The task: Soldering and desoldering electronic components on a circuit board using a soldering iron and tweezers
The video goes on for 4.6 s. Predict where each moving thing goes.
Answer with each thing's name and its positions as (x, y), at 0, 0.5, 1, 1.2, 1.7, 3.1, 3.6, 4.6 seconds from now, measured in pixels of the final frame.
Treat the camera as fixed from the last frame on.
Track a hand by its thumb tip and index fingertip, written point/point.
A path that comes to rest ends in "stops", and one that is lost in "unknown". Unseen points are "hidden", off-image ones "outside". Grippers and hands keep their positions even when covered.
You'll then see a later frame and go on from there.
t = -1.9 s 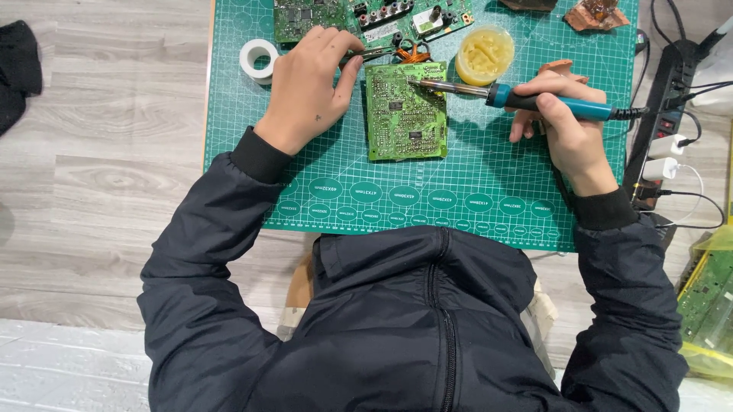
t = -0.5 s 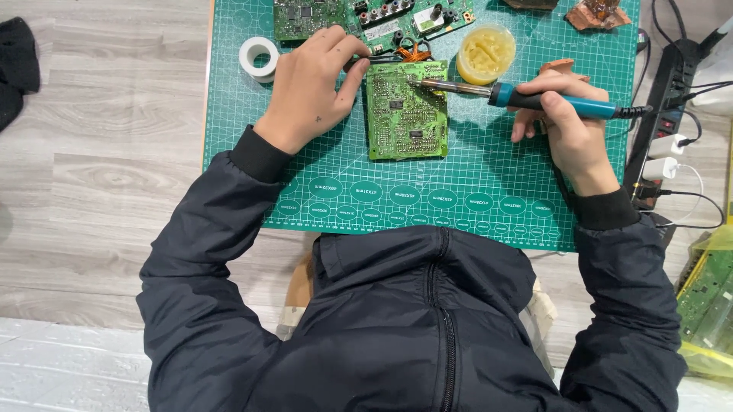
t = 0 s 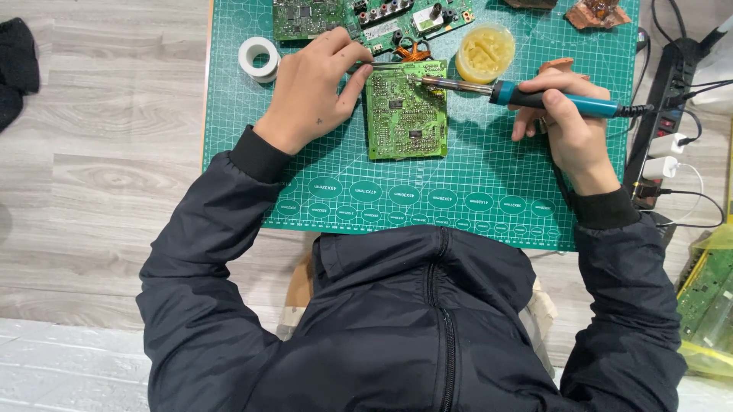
teal and black soldering iron: (519, 96) (517, 95) (516, 96) (519, 97) (518, 99) (641, 60) (628, 62) (633, 62)
metal tweezers: (373, 64) (373, 66) (373, 68) (373, 68) (373, 69) (362, 55) stops
left hand: (365, 65)/(364, 59) (366, 67)/(365, 61) (366, 68)/(365, 62) (366, 68)/(365, 62) (367, 69)/(366, 62) (352, 56)/(347, 58) stops
right hand: (543, 96)/(524, 88) (542, 93)/(521, 88) (541, 94)/(522, 88) (545, 92)/(525, 89) (545, 92)/(523, 91) (679, 66)/(648, 44) (656, 63)/(632, 48) (663, 71)/(638, 49)

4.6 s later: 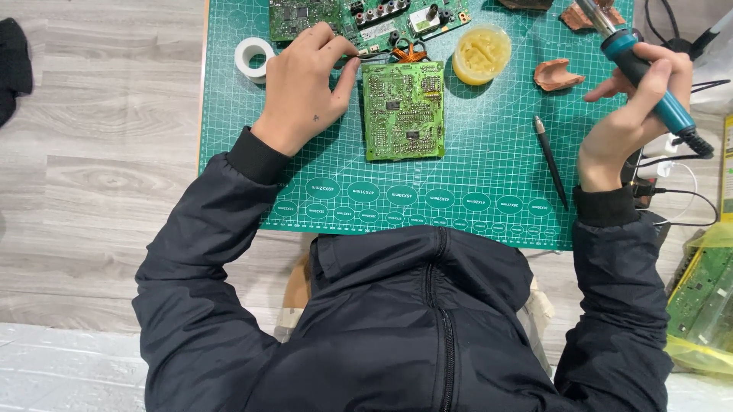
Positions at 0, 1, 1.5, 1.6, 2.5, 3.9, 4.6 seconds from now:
teal and black soldering iron: (630, 62) (515, 96) (516, 94) (517, 94) (519, 98) (527, 96) (525, 93)
metal tweezers: (361, 55) (362, 56) (366, 68) stops
left hand: (353, 56)/(348, 57) (354, 55)/(349, 55) (365, 71)/(365, 56) (368, 75)/(368, 53) (367, 79)/(374, 62) stops
right hand: (659, 70)/(634, 48) (536, 98)/(523, 92) (543, 92)/(525, 91) (543, 92)/(527, 89) (547, 91)/(529, 88) (558, 88)/(541, 91) (555, 85)/(536, 86)

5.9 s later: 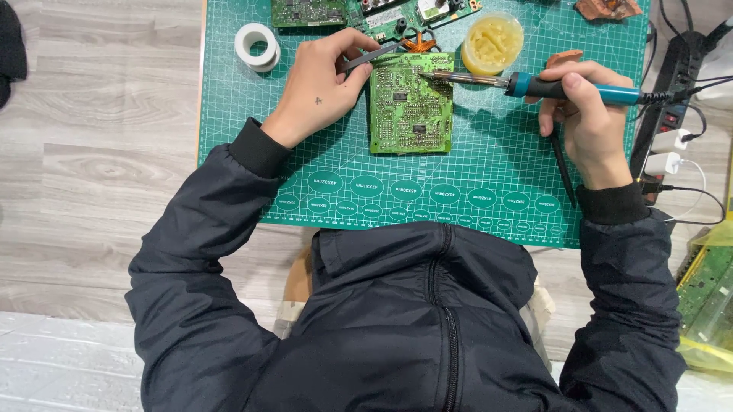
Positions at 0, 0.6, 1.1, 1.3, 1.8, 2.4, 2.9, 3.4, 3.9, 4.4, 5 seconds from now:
teal and black soldering iron: (536, 87) (536, 89) (535, 91) (537, 88) (537, 90) (532, 95) (503, 99) stops
metal tweezers: (368, 56) (368, 56) (368, 56) (370, 55) (370, 56) (374, 41) (356, 13) (355, 13) (357, 13) (365, 20) (364, 61)
left hand: (364, 67)/(378, 48) (364, 67)/(378, 49) (364, 67)/(378, 48) (366, 67)/(378, 48) (365, 67)/(377, 48) (364, 43)/(373, 45) (341, 23)/(355, 10) (340, 24)/(355, 8) (341, 25)/(356, 11) (343, 33)/(359, 23) (347, 55)/(353, 56)
right hand: (567, 76)/(548, 78) (567, 79)/(548, 79) (568, 80)/(548, 82) (571, 77)/(550, 80) (569, 79)/(550, 81) (571, 87)/(545, 86) (527, 108)/(512, 95) stops

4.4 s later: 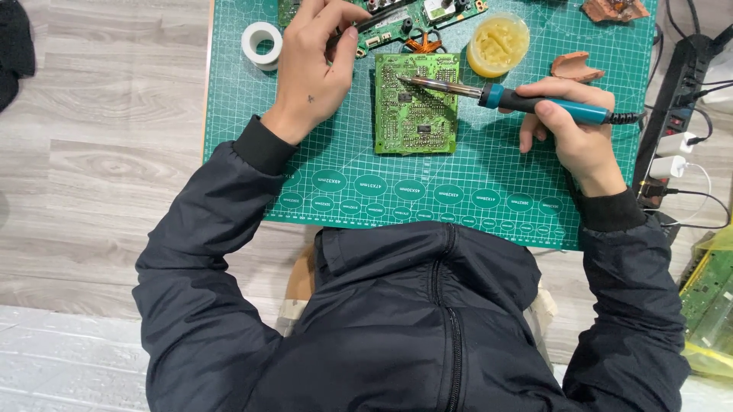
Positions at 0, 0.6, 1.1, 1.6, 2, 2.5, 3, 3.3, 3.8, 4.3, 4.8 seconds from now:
teal and black soldering iron: (508, 100) (508, 100) (508, 98) (507, 99) (511, 98) (511, 98) (507, 98) (509, 98) (511, 99) (521, 95) (603, 66)
metal tweezers: (372, 18) (370, 59) (370, 66) (370, 67) (370, 66) (370, 66) (371, 66) (370, 65) (370, 63) (366, 48) (366, 49)
left hand: (351, 31)/(366, 21) (353, 53)/(360, 54) (352, 59)/(358, 61) (352, 59)/(356, 61) (352, 58)/(355, 61) (353, 60)/(357, 61) (353, 60)/(356, 63) (353, 60)/(357, 61) (353, 57)/(355, 58) (349, 45)/(356, 43) (349, 47)/(354, 45)
right hand: (536, 108)/(520, 96) (536, 108)/(519, 96) (535, 109)/(520, 95) (532, 110)/(520, 95) (539, 109)/(523, 95) (540, 108)/(524, 93) (533, 109)/(521, 94) (536, 107)/(521, 93) (538, 107)/(522, 95) (555, 100)/(535, 85) (656, 68)/(622, 58)

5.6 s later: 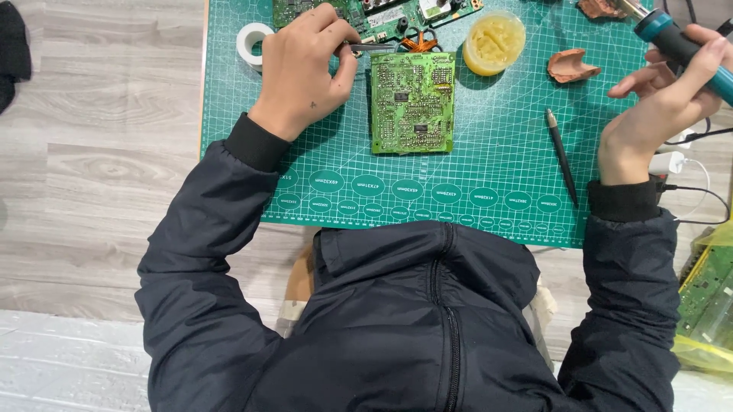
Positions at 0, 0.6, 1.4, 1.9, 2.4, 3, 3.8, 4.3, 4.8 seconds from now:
teal and black soldering iron: (671, 41) (669, 40) (675, 41) (646, 55) (516, 96) (507, 99) (496, 97) (496, 100) (497, 104)
right hand: (713, 58)/(688, 30) (709, 58)/(685, 33) (713, 64)/(692, 34) (693, 69)/(669, 54) (544, 103)/(533, 93) (532, 106)/(522, 101) (518, 111)/(508, 99) stops

